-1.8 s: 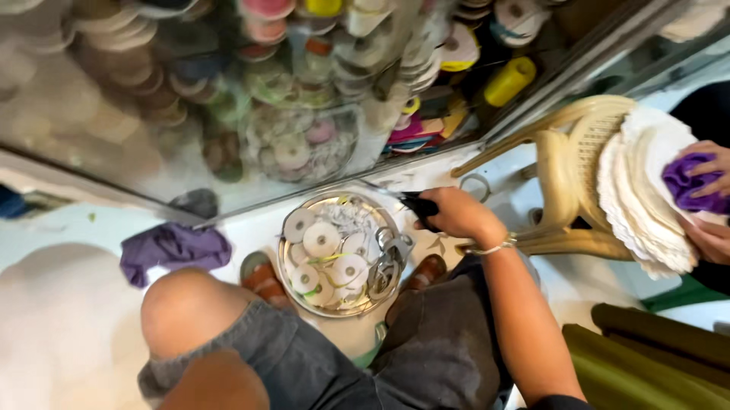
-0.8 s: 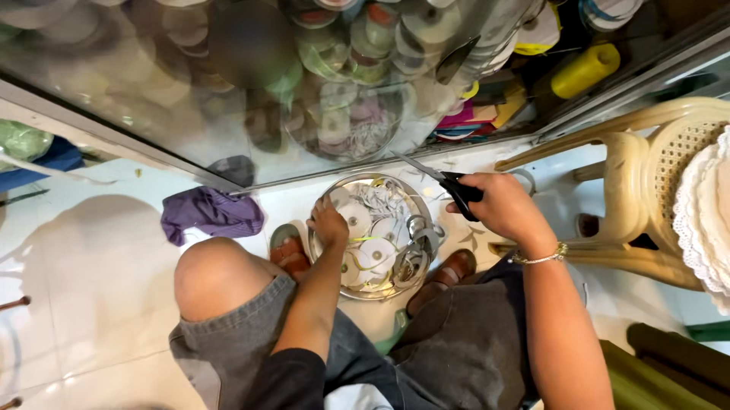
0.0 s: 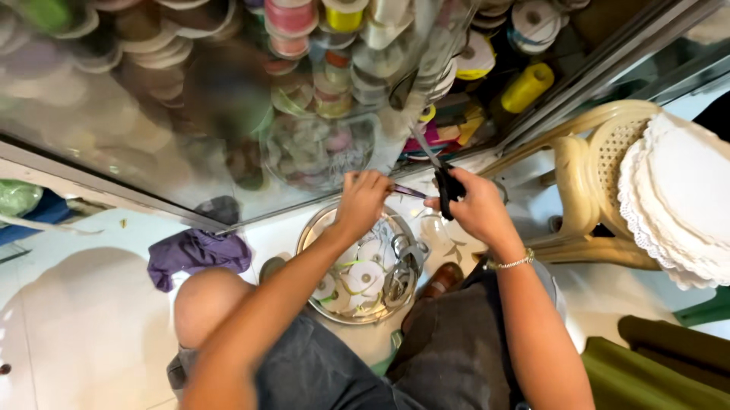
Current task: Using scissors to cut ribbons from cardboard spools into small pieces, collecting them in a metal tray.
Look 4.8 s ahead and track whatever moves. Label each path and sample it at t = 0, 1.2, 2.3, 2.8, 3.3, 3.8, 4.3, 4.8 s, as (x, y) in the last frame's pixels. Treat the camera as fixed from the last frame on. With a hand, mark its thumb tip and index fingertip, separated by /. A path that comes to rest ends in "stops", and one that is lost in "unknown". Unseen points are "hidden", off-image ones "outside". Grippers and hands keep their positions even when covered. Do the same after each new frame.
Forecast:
black-handled scissors: (440, 173) (423, 196) (410, 214) (412, 214) (409, 215) stops
cardboard spool of purple ribbon: (401, 190) (365, 174) (362, 178) (364, 170) (356, 165) (361, 171) (361, 166) (360, 164)
left hand: (388, 193)/(386, 192) (354, 159)/(344, 157) (332, 159)/(342, 154) (364, 163)/(350, 144) (350, 155)/(342, 144) (352, 158)/(353, 147) (350, 155)/(350, 142) (348, 155)/(350, 141)
right hand: (426, 206)/(439, 188) (401, 226)/(414, 200) (394, 243)/(401, 229) (398, 245)/(398, 232) (394, 245)/(400, 232) (394, 245)/(396, 235) (389, 246)/(394, 230) (389, 246)/(399, 237)

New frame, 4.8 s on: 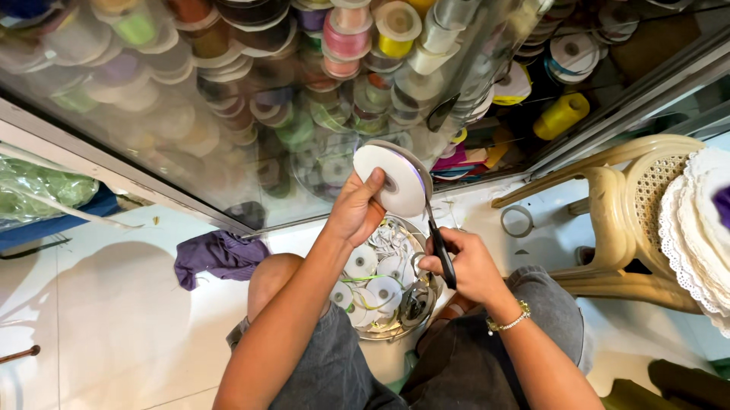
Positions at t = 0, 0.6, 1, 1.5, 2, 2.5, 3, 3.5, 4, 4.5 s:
cardboard spool of purple ribbon: (391, 179) (400, 183) (402, 192) (392, 199) (397, 198) (391, 190) (393, 199) (388, 196) (386, 196) (389, 201)
left hand: (380, 169)/(383, 156) (393, 173)/(386, 158) (400, 181)/(389, 164) (397, 202)/(386, 180) (392, 191)/(381, 157) (387, 181)/(381, 167) (396, 190)/(387, 175) (388, 184)/(384, 171) (389, 190)/(381, 172) (394, 197)/(387, 175)
right hand: (415, 261)/(425, 253) (416, 256)/(429, 251) (418, 253)/(433, 250) (422, 263)/(440, 255) (421, 259)/(445, 253) (420, 256)/(442, 253) (423, 265)/(444, 264) (421, 260)/(440, 254) (418, 265)/(438, 264) (421, 257)/(445, 258)

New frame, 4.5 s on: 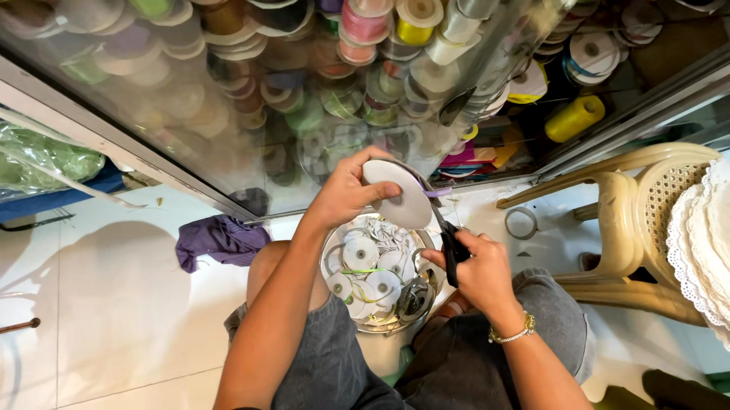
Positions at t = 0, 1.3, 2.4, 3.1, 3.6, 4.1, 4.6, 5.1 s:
left hand: (403, 189)/(397, 167) (398, 171)/(390, 155) (398, 169)/(396, 164) (401, 170)/(394, 162) (406, 177)/(395, 157) (411, 192)/(400, 162) (396, 164)/(399, 161) (404, 180)/(395, 166)
right hand: (426, 252)/(451, 255) (428, 251)/(454, 254) (425, 253)/(445, 257) (425, 255)/(446, 258) (424, 259)/(446, 262) (425, 260)/(445, 262) (425, 253)/(443, 254) (420, 263)/(434, 260)

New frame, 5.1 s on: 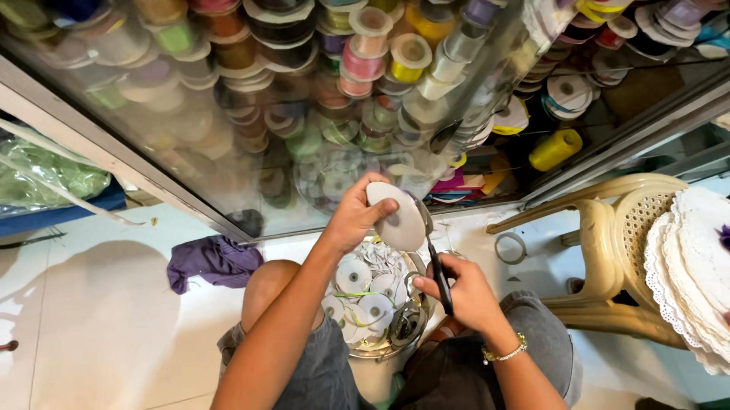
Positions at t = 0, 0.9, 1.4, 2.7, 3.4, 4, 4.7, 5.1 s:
black-handled scissors: (433, 255) (435, 248) (431, 254) (501, 224) (474, 230) (443, 245) (441, 245) (447, 247)
cardboard spool of purple ribbon: (398, 215) (392, 208) (392, 221) (447, 219) (420, 212) (408, 201) (404, 198) (416, 214)
left hand: (398, 202)/(389, 189) (394, 193)/(383, 180) (401, 215)/(394, 195) (457, 277)/(452, 233) (413, 207)/(414, 198) (402, 196)/(400, 183) (399, 191)/(395, 179) (415, 207)/(410, 195)
right hand: (413, 281)/(426, 279) (414, 277)/(435, 279) (411, 283)/(429, 280) (466, 236)/(464, 240) (441, 246)/(443, 249) (421, 265)/(427, 268) (420, 269)/(429, 275) (427, 265)/(421, 266)

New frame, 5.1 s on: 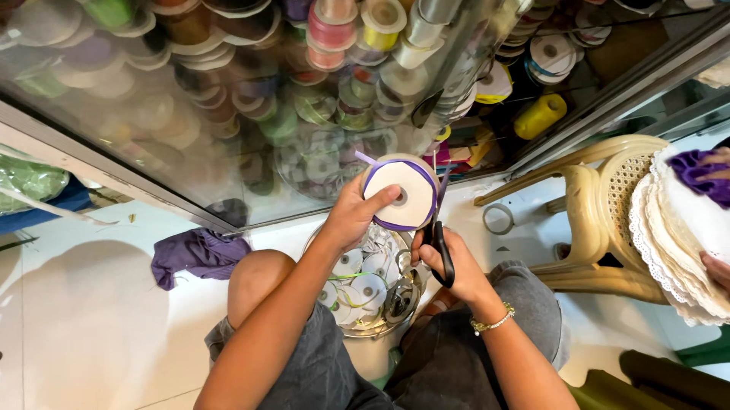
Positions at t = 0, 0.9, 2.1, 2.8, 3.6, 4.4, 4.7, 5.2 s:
cardboard spool of purple ribbon: (400, 194) (399, 198) (389, 188) (399, 203) (391, 190) (381, 188) (392, 199) (395, 201)
left hand: (399, 186)/(393, 174) (399, 192)/(384, 168) (387, 179)/(370, 145) (415, 197)/(388, 164) (385, 176)/(371, 148) (376, 168)/(363, 146) (391, 183)/(378, 156) (397, 188)/(384, 161)
right hand: (415, 245)/(409, 246) (415, 249)/(410, 247) (411, 263)/(415, 260) (403, 258)/(407, 250) (407, 255)/(410, 255) (407, 260)/(419, 266) (410, 258)/(412, 262) (413, 253)/(412, 255)

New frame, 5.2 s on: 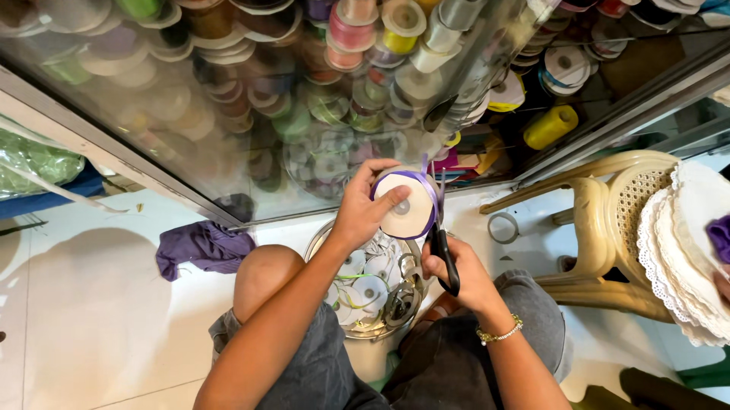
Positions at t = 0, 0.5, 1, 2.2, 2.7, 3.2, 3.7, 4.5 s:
left hand: (408, 191)/(396, 163) (403, 190)/(391, 157) (412, 196)/(407, 166) (421, 200)/(411, 169) (422, 198)/(418, 188) (425, 201)/(406, 179) (426, 204)/(403, 175) (424, 201)/(397, 168)

